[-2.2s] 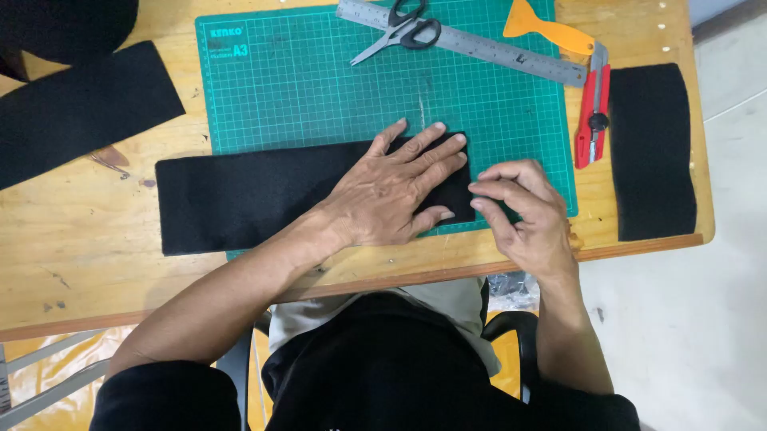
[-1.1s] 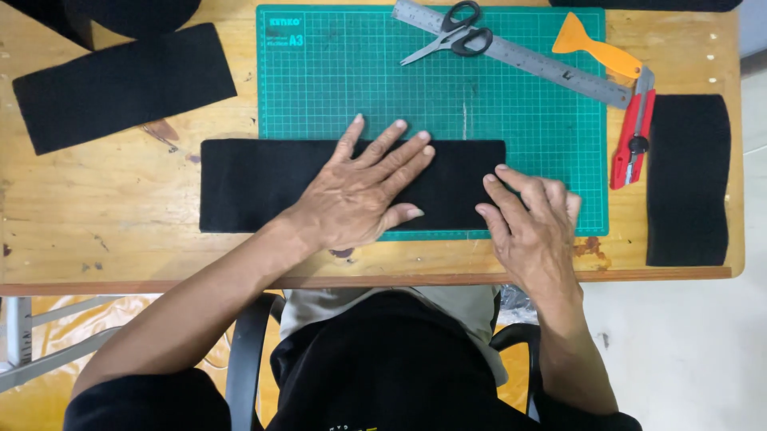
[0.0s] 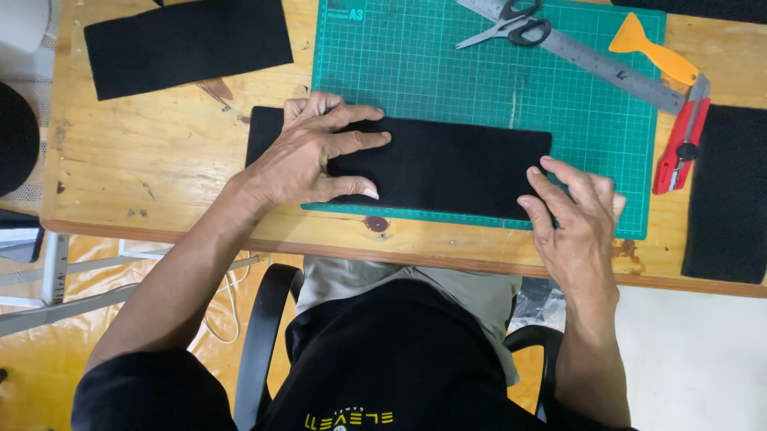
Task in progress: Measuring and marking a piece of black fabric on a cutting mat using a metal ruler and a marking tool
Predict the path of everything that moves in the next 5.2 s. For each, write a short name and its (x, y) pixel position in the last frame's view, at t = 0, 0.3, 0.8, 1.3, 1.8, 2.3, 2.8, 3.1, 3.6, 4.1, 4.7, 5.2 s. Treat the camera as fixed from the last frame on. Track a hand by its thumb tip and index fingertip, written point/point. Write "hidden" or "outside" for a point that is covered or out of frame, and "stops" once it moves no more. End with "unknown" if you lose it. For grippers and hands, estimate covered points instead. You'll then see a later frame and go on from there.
left hand: (378, 193)/(388, 142) (378, 189)/(393, 152) (455, 177)/(491, 132) (504, 192)/(476, 172) (460, 204)/(471, 137) (395, 192)/(403, 119) (363, 198)/(387, 123) (355, 193)/(378, 127) (352, 189)/(369, 128) (350, 190)/(352, 145) (349, 192)/(355, 149) (539, 179)/(525, 171)
right hand: (520, 197)/(526, 175) (528, 197)/(529, 176) (536, 197)/(527, 173) (524, 194)/(527, 172) (516, 197)/(528, 174) (515, 198)/(530, 175) (514, 198)/(529, 175) (515, 199)/(528, 175) (515, 198)/(529, 175) (515, 198)/(528, 175) (518, 198)/(528, 172) (521, 200)/(532, 174)

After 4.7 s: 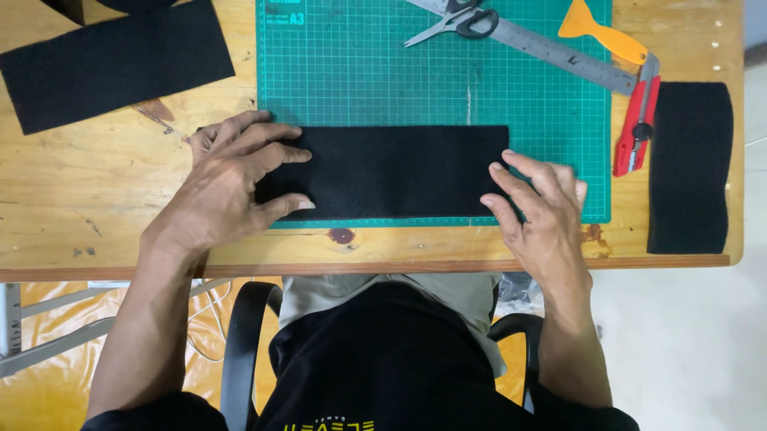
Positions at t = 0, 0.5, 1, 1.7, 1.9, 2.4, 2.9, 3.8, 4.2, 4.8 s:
left hand: (308, 208)/(309, 162) (497, 177)/(484, 170) (492, 173)/(512, 154) (490, 211)/(489, 158) (491, 207)/(486, 159) (493, 189)/(495, 153) (493, 207)/(493, 151) (351, 206)/(372, 161) (333, 205)/(346, 164) (327, 224)/(347, 165)
right hand: (480, 196)/(489, 169) (484, 198)/(493, 171) (543, 181)/(540, 162) (530, 183)/(538, 166) (509, 190)/(523, 160) (468, 196)/(497, 137) (530, 181)/(522, 163) (478, 195)/(484, 149) stops

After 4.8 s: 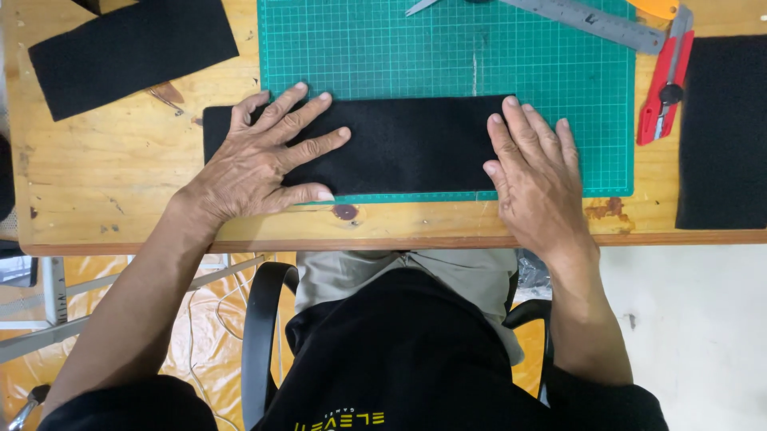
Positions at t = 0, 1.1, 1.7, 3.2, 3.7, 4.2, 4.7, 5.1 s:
left hand: (328, 194)/(346, 134) (362, 172)/(385, 130) (359, 169)/(384, 129) (340, 171)/(354, 132) (318, 191)/(336, 124) (318, 189)/(333, 124) (322, 182)/(334, 124) (349, 178)/(340, 123)
right hand: (487, 165)/(491, 118) (462, 190)/(482, 123) (407, 180)/(417, 118) (506, 176)/(498, 159) stops

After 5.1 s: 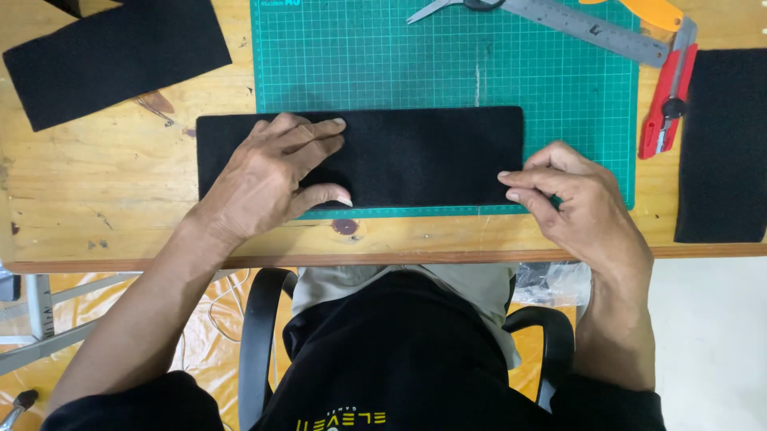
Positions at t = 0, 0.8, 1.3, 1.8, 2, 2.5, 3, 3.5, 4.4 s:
long black fabric strip: (361, 159) (361, 159) (361, 159) (361, 159) (361, 159) (361, 159) (361, 159) (360, 159) (384, 153)
left hand: (350, 196)/(341, 141) (345, 200)/(354, 180) (341, 199)/(353, 178) (342, 201)/(351, 178) (342, 201)/(351, 178) (341, 194)/(351, 178) (347, 201)/(349, 177) (346, 207)/(346, 157) (358, 172)/(372, 107)
right hand: (510, 192)/(498, 172) (442, 201)/(438, 155) (344, 196)/(377, 121) (405, 180)/(456, 111) (407, 177)/(471, 108) (410, 170)/(472, 108) (421, 171)/(466, 114) (486, 149)/(530, 83) (513, 122)/(522, 123)

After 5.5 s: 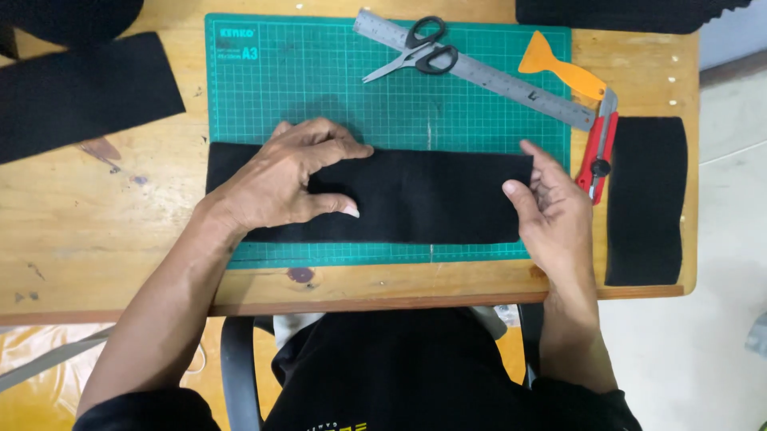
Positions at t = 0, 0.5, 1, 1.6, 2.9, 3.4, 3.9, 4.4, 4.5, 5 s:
long black fabric strip: (369, 195) (373, 200) (371, 200) (393, 198) (400, 207) stops
left hand: (355, 214)/(372, 156) (357, 223)/(370, 180) (357, 223)/(370, 178) (376, 220)/(391, 178) (518, 251)/(517, 212) (525, 252)/(542, 207) stops
right hand: (509, 183)/(522, 143) (507, 190)/(531, 146) (506, 215)/(511, 191) (527, 217)/(536, 192) (570, 240)/(569, 227) (524, 279)/(534, 251) (528, 280)/(532, 252) (526, 287)/(531, 269) stops

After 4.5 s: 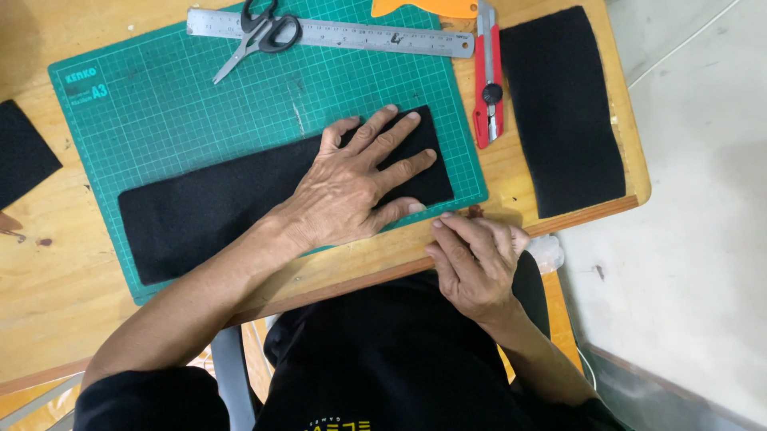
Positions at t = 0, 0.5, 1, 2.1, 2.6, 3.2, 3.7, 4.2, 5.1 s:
left hand: (421, 205)/(430, 155) (422, 206)/(432, 156) (422, 208)/(433, 156) (420, 196)/(432, 155) (418, 195)/(431, 154) (419, 195)/(433, 153) (419, 195)/(430, 154) (375, 212)/(385, 161) (248, 247)/(256, 210)
right hand: (429, 244)/(432, 223) (429, 243)/(432, 221) (442, 239)/(441, 217) (441, 168)/(433, 160) (436, 170)/(445, 157) (447, 169)/(442, 158) (439, 174)/(440, 160) (437, 175)/(440, 161) (437, 172)/(430, 166)

